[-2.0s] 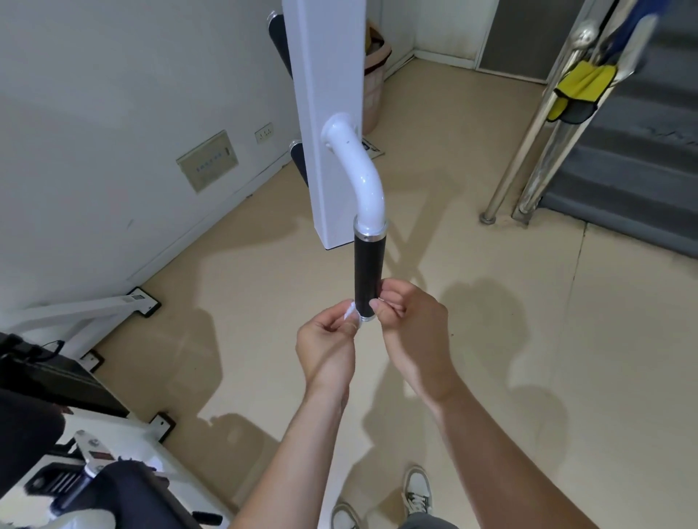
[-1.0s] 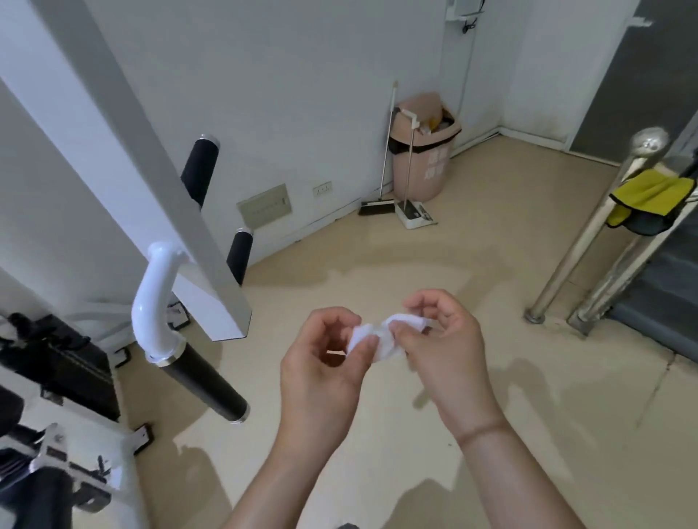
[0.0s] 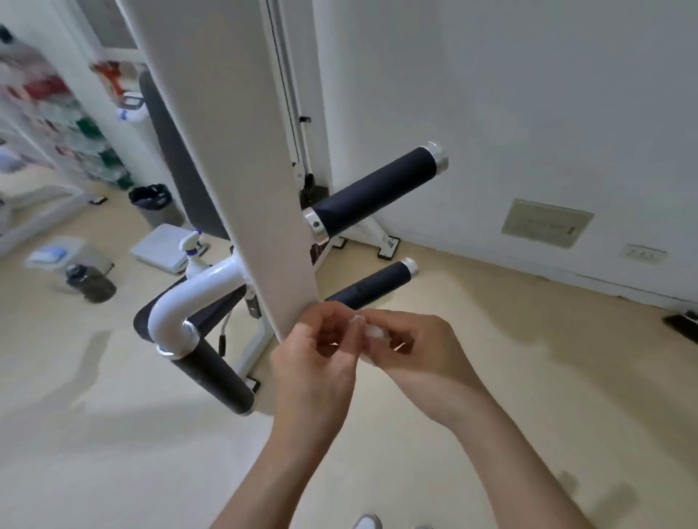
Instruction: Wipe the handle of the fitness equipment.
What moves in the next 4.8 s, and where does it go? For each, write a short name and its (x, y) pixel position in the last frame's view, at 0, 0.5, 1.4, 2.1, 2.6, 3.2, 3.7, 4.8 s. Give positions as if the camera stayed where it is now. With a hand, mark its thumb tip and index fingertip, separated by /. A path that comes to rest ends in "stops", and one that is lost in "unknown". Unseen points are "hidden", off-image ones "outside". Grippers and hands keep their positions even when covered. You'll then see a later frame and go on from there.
white wet wipe: (372, 332) (321, 298) (317, 282) (322, 279) (368, 265) (365, 291) (334, 300) (359, 298)
left hand: (359, 319)/(362, 319) (338, 363)/(320, 309) (324, 356)/(304, 298) (321, 300)/(311, 282) (316, 314)/(313, 281) (314, 312)/(313, 277) (313, 312)/(313, 287) (313, 327)/(319, 273)
right hand: (353, 327)/(338, 321) (332, 305)/(329, 300) (328, 292)/(321, 287) (337, 300)/(325, 290) (384, 273)/(365, 262) (364, 296)/(359, 286) (321, 310)/(314, 307) (351, 312)/(347, 290)

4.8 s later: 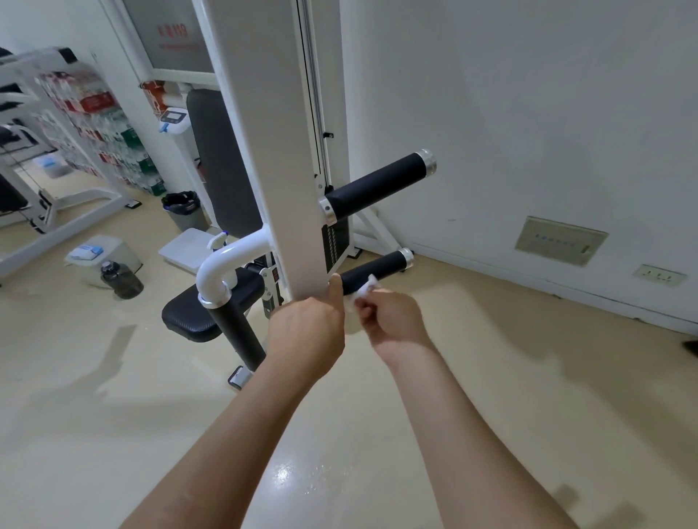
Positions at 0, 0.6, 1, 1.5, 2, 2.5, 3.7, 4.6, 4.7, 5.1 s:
white wet wipe: (368, 287) (384, 294) (414, 285) (362, 233) (323, 186) hidden (346, 180) (353, 205) (362, 187) (369, 175)
left hand: (327, 307)/(334, 262) (368, 286)/(378, 285) (389, 283)/(392, 291) (347, 232)/(343, 218) (317, 283)/(313, 218) (325, 261)/(330, 220) (310, 226)/(320, 186) (331, 256)/(326, 222) (325, 255)/(321, 222) (333, 255)/(327, 219)
right hand: (360, 298)/(357, 279) (391, 303)/(381, 290) (440, 254)/(430, 256) (363, 218)/(360, 211) (329, 176)/(328, 185) (345, 197)/(324, 202) (343, 212)/(322, 199) (355, 197)/(338, 191) (364, 208)/(340, 194) (373, 212)/(363, 189)

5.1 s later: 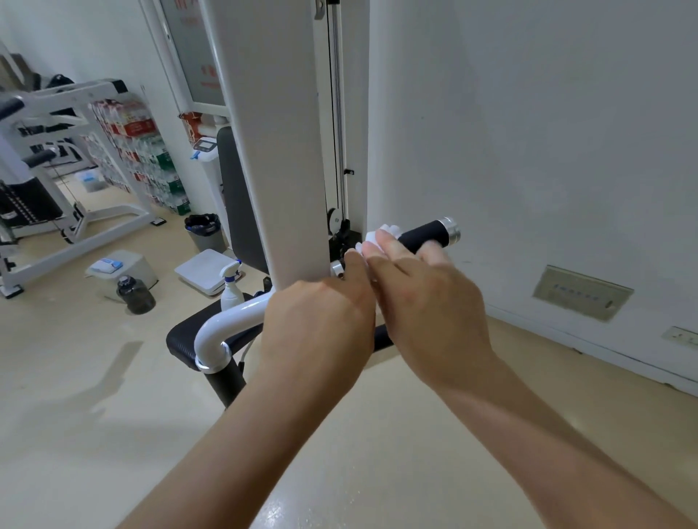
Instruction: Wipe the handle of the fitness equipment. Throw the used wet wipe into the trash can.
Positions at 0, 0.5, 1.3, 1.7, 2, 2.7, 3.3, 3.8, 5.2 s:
white wet wipe: (381, 237) (386, 254) (422, 243) (448, 244) (448, 245) (449, 247) (442, 265) (446, 240) (409, 487)
left hand: (337, 318)/(334, 278) (327, 332)/(327, 283) (398, 274)/(404, 229) (411, 241)/(415, 225) (450, 226)/(449, 203) (410, 265)/(427, 240) (403, 286)/(416, 262) (425, 273)/(413, 238) outside/(408, 485)
right hand: (382, 276)/(374, 250) (414, 256)/(392, 229) (483, 255)/(463, 214) (456, 246)/(446, 215) (459, 229)/(444, 211) (464, 235)/(454, 242) (438, 241)/(420, 249) (439, 250)/(430, 229) (415, 466)/(414, 434)

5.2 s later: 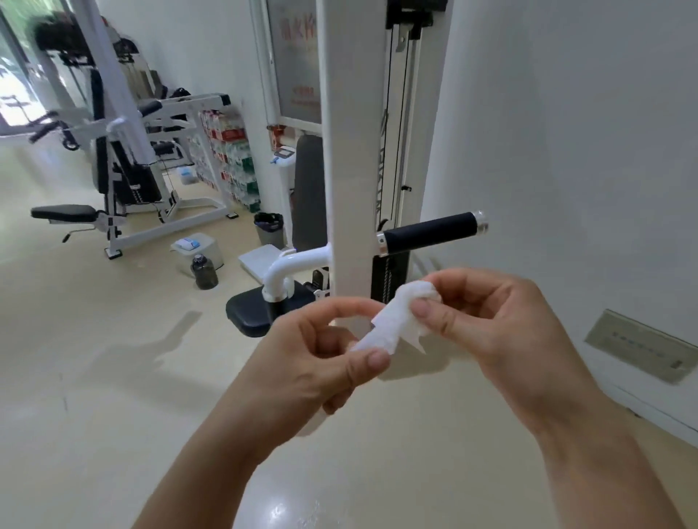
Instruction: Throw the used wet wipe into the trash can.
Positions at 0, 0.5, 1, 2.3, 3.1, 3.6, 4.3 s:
white wet wipe: (397, 319) outside outside outside (51, 155) (119, 143) (229, 148)
left hand: (401, 363)/(397, 323) outside outside outside (46, 154)/(52, 151) (118, 143)/(117, 140) (221, 151)/(229, 148)
right hand: (403, 307)/(407, 295) outside outside outside (56, 158)/(58, 159) (119, 144)/(120, 145) (231, 150)/(237, 149)

